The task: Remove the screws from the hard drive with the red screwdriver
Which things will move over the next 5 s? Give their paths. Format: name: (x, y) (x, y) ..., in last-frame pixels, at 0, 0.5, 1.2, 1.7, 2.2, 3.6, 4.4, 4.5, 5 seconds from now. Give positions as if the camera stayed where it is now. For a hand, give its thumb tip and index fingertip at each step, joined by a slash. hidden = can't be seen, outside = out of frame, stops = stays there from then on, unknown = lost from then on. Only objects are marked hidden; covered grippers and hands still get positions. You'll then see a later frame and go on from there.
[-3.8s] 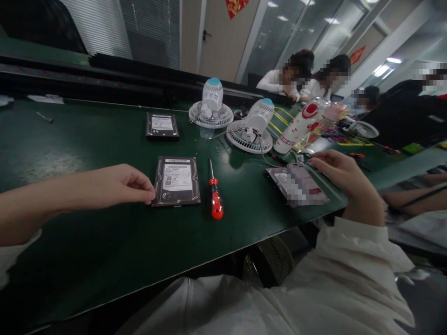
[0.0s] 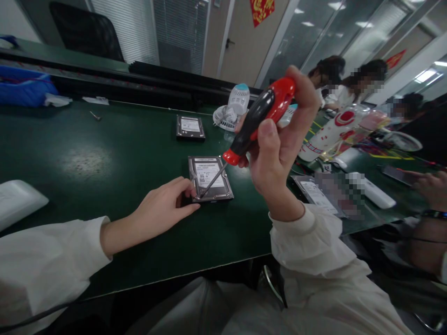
red and black screwdriver: hidden hidden (241, 134) (235, 137) (215, 132) (206, 133) stops
left hand: (198, 205)/(192, 199) (200, 205)/(206, 194) (197, 210)/(203, 199) (198, 210)/(193, 209) stops

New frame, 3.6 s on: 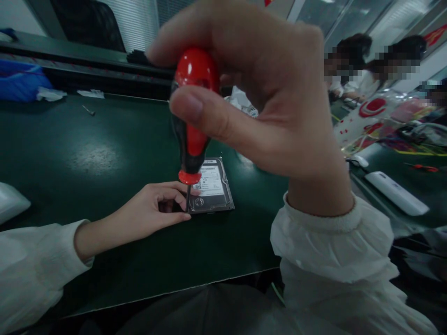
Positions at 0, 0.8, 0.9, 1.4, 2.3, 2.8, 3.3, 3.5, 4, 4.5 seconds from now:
red and black screwdriver: (193, 128) (191, 128) (192, 127) hidden hidden hidden (201, 138) hidden (202, 141) (201, 133)

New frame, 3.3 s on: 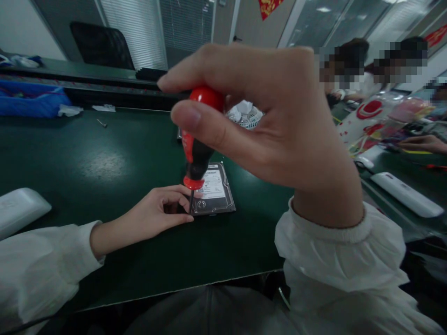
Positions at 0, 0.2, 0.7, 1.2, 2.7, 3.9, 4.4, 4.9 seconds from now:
red and black screwdriver: (198, 145) (195, 142) (198, 147) (198, 141) (205, 145) (208, 143) (211, 146) (215, 149)

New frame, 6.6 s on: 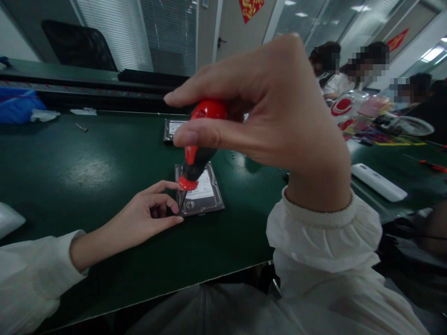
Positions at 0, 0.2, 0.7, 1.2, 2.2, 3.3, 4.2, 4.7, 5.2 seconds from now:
red and black screwdriver: (198, 154) (194, 147) (194, 145) (198, 151) (196, 143) (192, 145) (200, 151) (195, 144) (195, 144)
right hand: (166, 127)/(186, 124) (193, 105)/(165, 110) (187, 126)/(168, 110) (180, 128)/(186, 127) (177, 148)/(182, 122) (169, 129)/(176, 119) (174, 127)/(186, 130) (189, 153)/(168, 114) (183, 157)/(166, 106)

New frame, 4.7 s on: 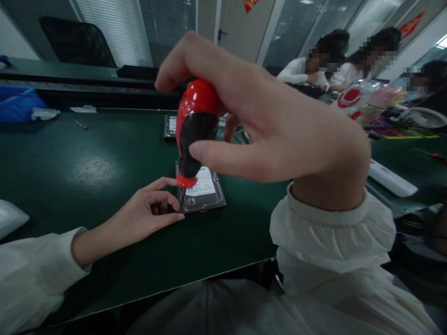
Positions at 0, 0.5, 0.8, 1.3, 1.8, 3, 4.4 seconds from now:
red and black screwdriver: (193, 138) (193, 137) (201, 139) (207, 148) (203, 140) (210, 143) (194, 138)
right hand: (187, 147)/(165, 105) (180, 150)/(162, 97) (162, 134)/(174, 108) (172, 136)/(187, 133) (194, 146)/(173, 109) (181, 147)/(185, 108) (169, 133)/(182, 121)

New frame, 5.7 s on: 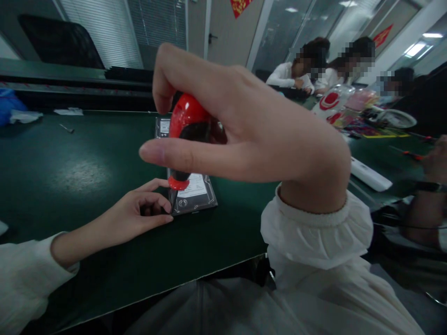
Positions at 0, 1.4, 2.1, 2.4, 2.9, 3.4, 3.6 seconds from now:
right hand: (152, 146)/(163, 117) (165, 146)/(174, 125) (168, 144)/(167, 118) (158, 151)/(167, 115) (181, 155)/(166, 120) (154, 161)/(168, 124) (178, 160)/(167, 122)

